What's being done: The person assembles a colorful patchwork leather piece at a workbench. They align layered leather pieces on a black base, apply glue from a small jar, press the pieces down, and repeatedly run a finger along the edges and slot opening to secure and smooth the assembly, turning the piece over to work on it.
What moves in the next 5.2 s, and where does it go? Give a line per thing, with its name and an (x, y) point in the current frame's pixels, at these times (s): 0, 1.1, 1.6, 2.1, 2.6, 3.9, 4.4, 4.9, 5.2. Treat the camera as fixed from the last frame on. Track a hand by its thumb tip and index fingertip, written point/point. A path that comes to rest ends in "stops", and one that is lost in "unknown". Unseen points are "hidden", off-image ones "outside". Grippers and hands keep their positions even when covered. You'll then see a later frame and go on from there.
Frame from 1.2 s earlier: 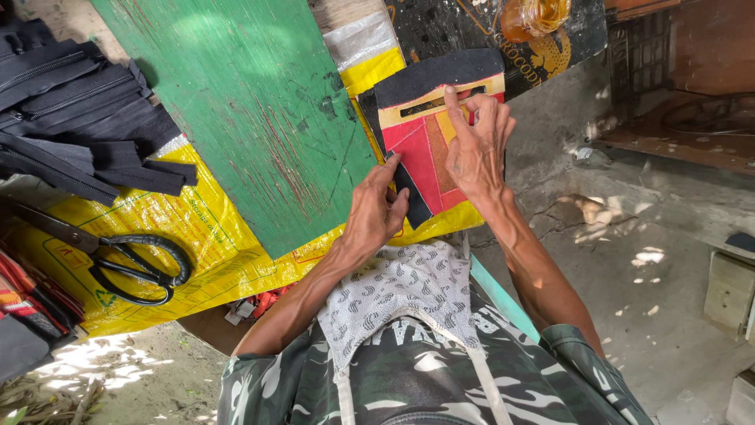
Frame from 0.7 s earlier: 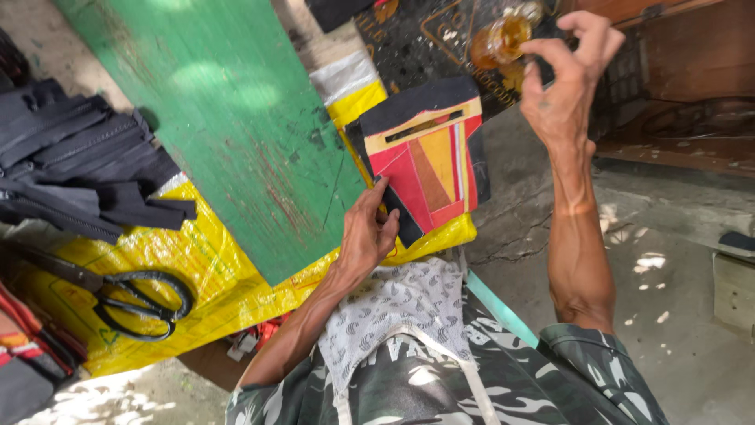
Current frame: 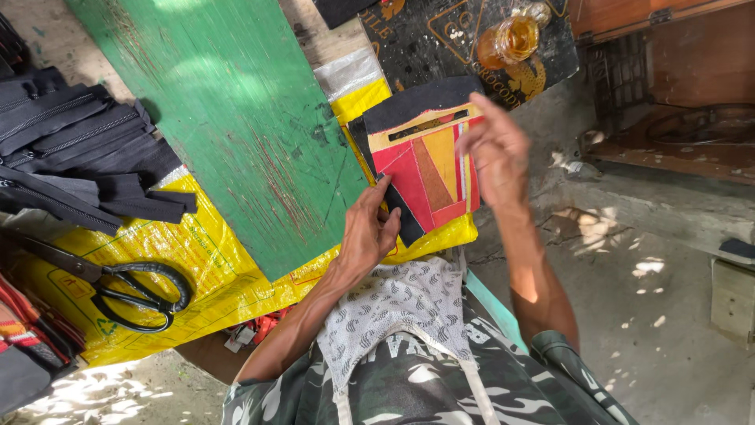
red patchwork leather panel with white stripe: (427, 161) (427, 161) (427, 161) (344, 141) (331, 130) outside outside stops
patchwork leather panel with orange and yellow stripes: hidden hidden hidden outside outside outside outside outside (202, 95)
left hand: (397, 212)/(388, 175) (397, 214)/(388, 176) (396, 214)/(388, 176) (264, 160)/(251, 127) (265, 136)/(256, 124) outside outside outside (224, 93)/(202, 13)
right hand: (484, 137)/(484, 98) (416, 190)/(398, 127) (414, 185)/(394, 146) (446, 136)/(452, 94) (424, 111)/(438, 64) outside (377, 74)/(387, 25) (353, 139)/(392, 54) (312, 129)/(320, 6)

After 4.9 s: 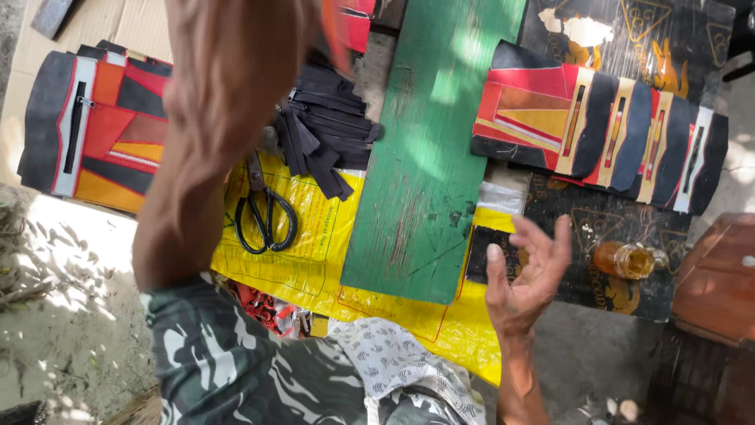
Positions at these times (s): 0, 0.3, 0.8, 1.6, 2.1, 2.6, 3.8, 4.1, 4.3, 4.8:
patchwork leather panel with orange and yellow stripes: (334, 35) (496, 170) (494, 242) (534, 253) (528, 243) (532, 249) stops
left hand: (284, 27)/outside (475, 172)/(495, 133) (467, 227)/(464, 216) (501, 233)/(508, 220) (501, 225)/(505, 215) (506, 233)/(510, 225) (509, 230)/(513, 224) stops
right hand: (493, 247)/(563, 220) (489, 222)/(566, 173) (608, 272)/(675, 253) (649, 314)/(636, 285) (639, 327)/(624, 300) (523, 341)/(548, 297) (464, 322)/(481, 276) (517, 322)/(546, 287) (479, 322)/(499, 277) (478, 323)/(485, 276)

